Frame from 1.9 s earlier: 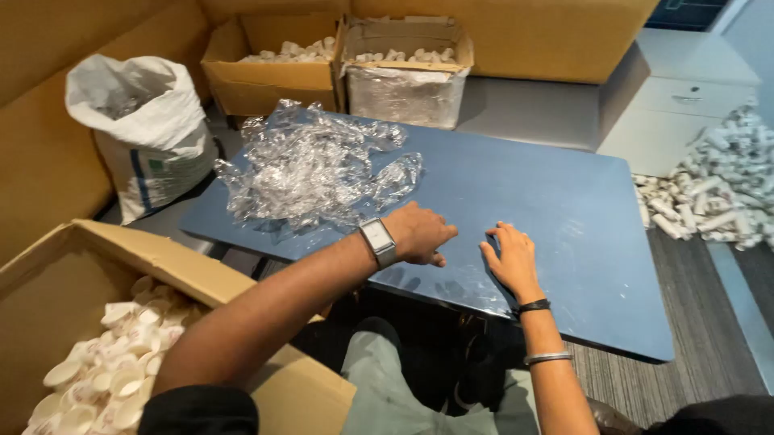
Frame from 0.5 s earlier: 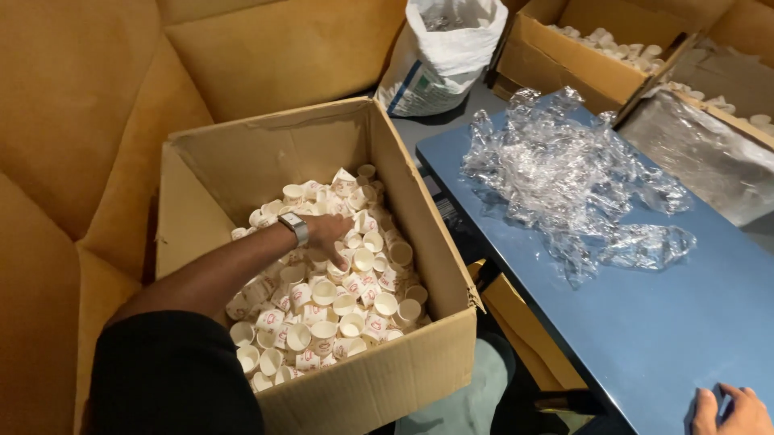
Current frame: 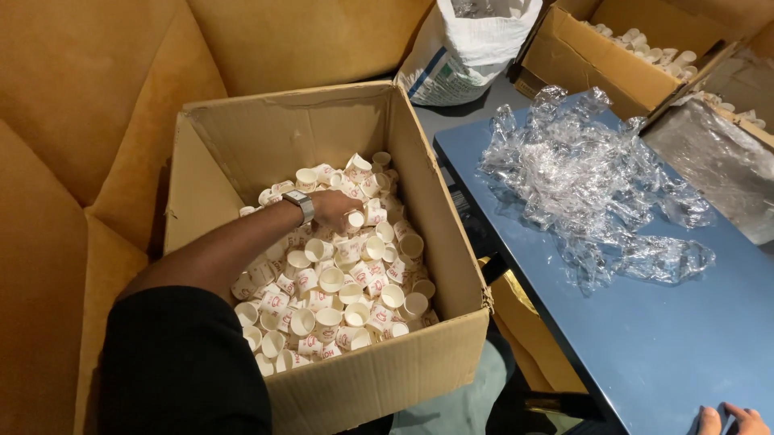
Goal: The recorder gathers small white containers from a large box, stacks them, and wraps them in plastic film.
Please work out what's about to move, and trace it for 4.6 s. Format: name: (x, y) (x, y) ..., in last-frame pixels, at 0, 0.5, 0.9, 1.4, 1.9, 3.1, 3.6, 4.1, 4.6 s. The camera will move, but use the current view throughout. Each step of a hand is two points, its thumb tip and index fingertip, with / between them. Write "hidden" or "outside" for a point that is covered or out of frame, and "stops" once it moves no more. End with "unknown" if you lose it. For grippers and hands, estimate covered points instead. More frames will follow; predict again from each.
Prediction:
small white paper cup: hidden hidden (475, 212) outside outside outside outside outside outside
small white paper cup: hidden (355, 197) (509, 182) outside outside outside outside outside outside
small white paper cup: hidden hidden hidden (755, 357) hidden (768, 413) (758, 408) stops
left hand: (340, 235)/(360, 213) (341, 214)/(361, 192) (482, 210)/(535, 188) outside outside outside/(768, 402) outside outside/(763, 434) outside/(767, 432)
right hand: (708, 406)/(732, 408) (708, 417)/(732, 421) (733, 430)/outside outside outside outside outside outside outside

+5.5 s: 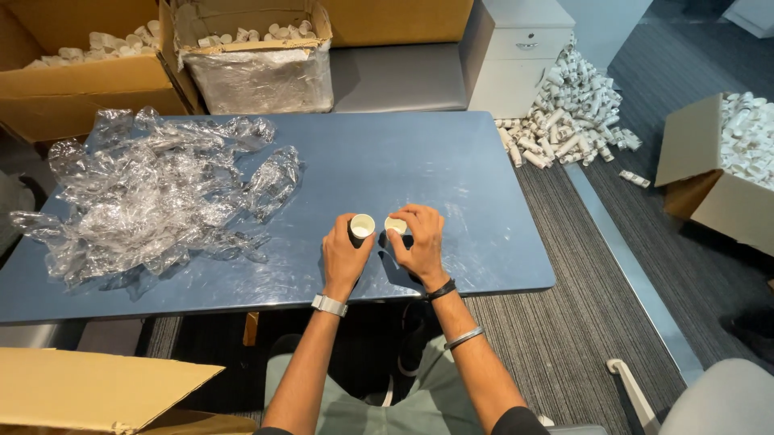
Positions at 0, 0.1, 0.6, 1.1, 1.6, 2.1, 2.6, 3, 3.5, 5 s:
small white paper cup: (362, 227) (369, 229) (403, 208) (398, 225) (401, 234) stops
left hand: (375, 234)/(356, 219) (376, 235)/(359, 220) (389, 250)/(360, 202) (394, 259)/(378, 211) (383, 258)/(372, 197) (77, 302)/(32, 291) outside outside outside (339, 227)/(335, 217)
right hand: (389, 231)/(393, 218) (383, 239)/(380, 222) (414, 226)/(407, 214) (412, 233)/(400, 223) (421, 232)/(423, 220) (428, 245)/(431, 231) unknown

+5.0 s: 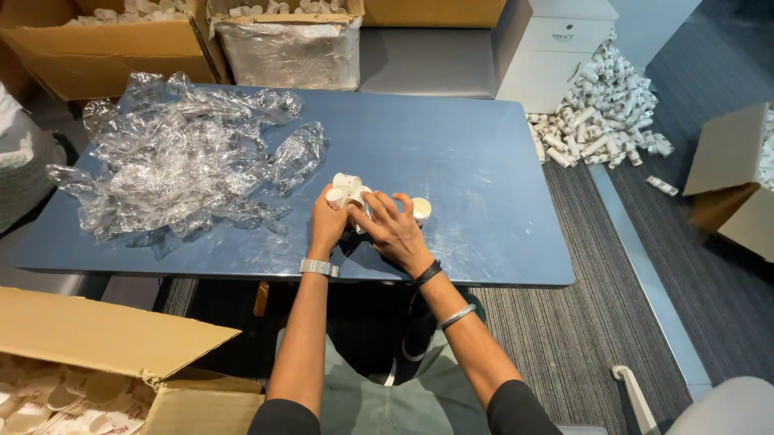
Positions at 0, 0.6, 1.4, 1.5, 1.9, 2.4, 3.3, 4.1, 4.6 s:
small white paper cup: (360, 196) (375, 193) (420, 196) (420, 194) (408, 196) (408, 198) (408, 198) hidden hidden
small white paper cup: (346, 182) (351, 188) (344, 191) (345, 190) (349, 193) (351, 191) (415, 176) (409, 188) hidden
small white paper cup: (336, 197) (341, 203) (335, 208) (335, 208) (337, 208) (336, 206) (332, 210) (331, 210) (376, 180)
left hand: (354, 200)/(351, 189) (358, 196)/(353, 197) (347, 194)/(344, 196) (347, 194)/(345, 196) (351, 197)/(346, 196) (352, 199)/(342, 194) (342, 192)/(341, 193) (304, 187)/(332, 197) (315, 189)/(334, 190)
right hand: (375, 218)/(354, 205) (388, 206)/(383, 198) (432, 204)/(430, 198) (430, 201)/(429, 196) (422, 201)/(418, 194) (403, 206)/(403, 187) (424, 187)/(421, 180) (380, 211)/(375, 199) (386, 196)/(385, 188)

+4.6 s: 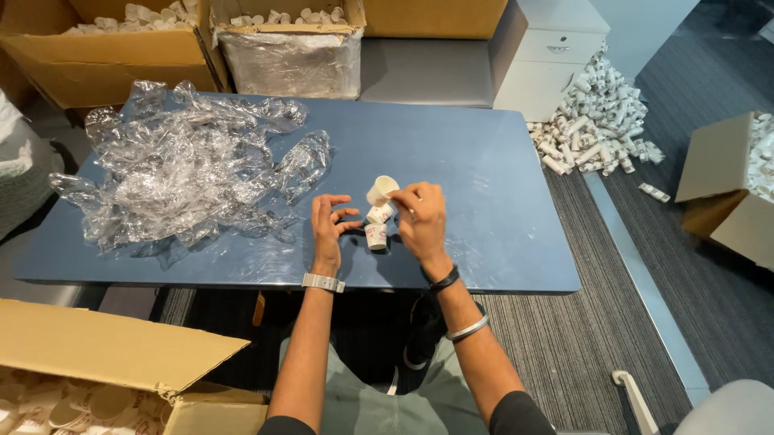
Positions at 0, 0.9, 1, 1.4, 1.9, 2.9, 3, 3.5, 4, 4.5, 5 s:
small white paper cup: (382, 190) (411, 206) (409, 208) hidden hidden hidden hidden hidden hidden hidden hidden
small white paper cup: (380, 214) (380, 214) (380, 214) (371, 217) (393, 181) (409, 201) (409, 201) (409, 201) hidden hidden hidden
small white paper cup: (376, 237) (376, 237) (376, 237) (376, 237) (376, 237) (376, 237) (376, 237) (378, 235) (417, 187) (416, 208) (416, 208)
left hand: (320, 198)/(338, 199) (358, 206)/(354, 203) (359, 207)/(354, 204) (359, 206)/(354, 204) (357, 204)/(353, 204) (351, 200)/(351, 203) (350, 200)/(350, 203) (348, 200)/(350, 201) (350, 199)/(351, 202) (342, 197)/(348, 200) (333, 198)/(345, 203)
right hand: (392, 205)/(390, 197) (432, 215)/(415, 203) (421, 213)/(406, 192) (372, 209)/(383, 206) (398, 191)/(400, 185) (401, 219)/(404, 199) (398, 218)/(400, 197) (376, 232)/(381, 230) (417, 191)/(420, 188) (408, 201)/(409, 179) (408, 213)/(414, 186)

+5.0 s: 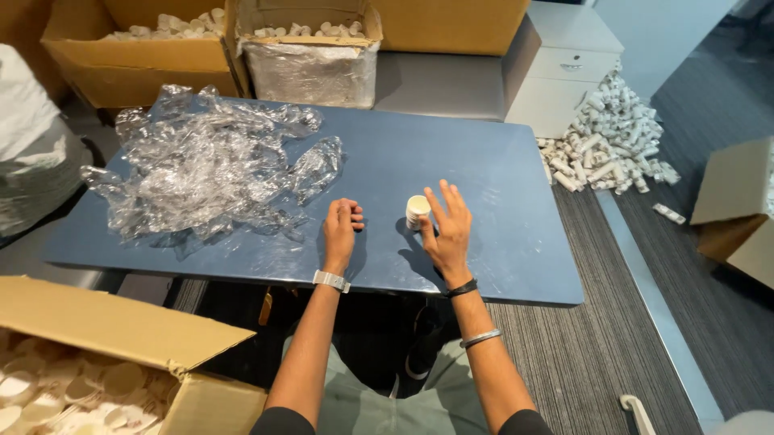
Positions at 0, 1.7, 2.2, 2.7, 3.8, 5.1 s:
small white paper cup: hidden hidden hidden outside (407, 232) (438, 207)
small white paper cup: hidden hidden hidden hidden (413, 250) (390, 225)
small white paper cup: hidden hidden hidden outside (387, 250) (374, 239)
left hand: (344, 200)/(356, 206) outside/(90, 434) outside outside (395, 250)/(403, 240) (365, 227)/(383, 220)

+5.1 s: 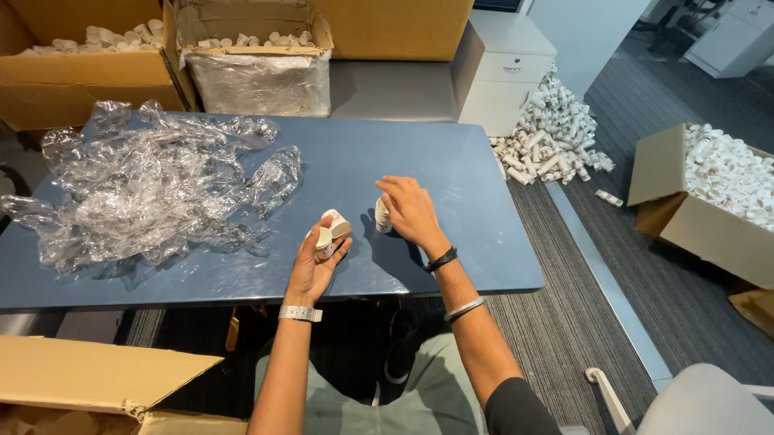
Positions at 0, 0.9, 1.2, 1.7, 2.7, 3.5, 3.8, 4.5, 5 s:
small white paper cup: (336, 224) (368, 206) (397, 197) (387, 210) (387, 210) hidden hidden hidden hidden
small white paper cup: (323, 239) (318, 238) (321, 239) (325, 234) (394, 190) (386, 211) (386, 211) hidden hidden
small white paper cup: hidden (321, 249) (323, 250) (326, 245) (335, 233) (338, 234) (340, 234) (391, 198) (390, 202)
left hand: (313, 228)/(332, 221) (301, 231)/(333, 218) (294, 230)/(331, 227) (295, 230)/(334, 236) (315, 227)/(334, 224) (318, 228)/(338, 224) (321, 229)/(339, 223) (309, 225)/(339, 222) (308, 225)/(339, 222)
right hand: (385, 198)/(378, 187) (377, 205)/(366, 195) (401, 192)/(398, 192) (391, 206)/(381, 192) (398, 199)/(398, 194) (374, 227)/(376, 194) (347, 250)/(347, 235) (402, 212)/(396, 203) (402, 213)/(396, 205)

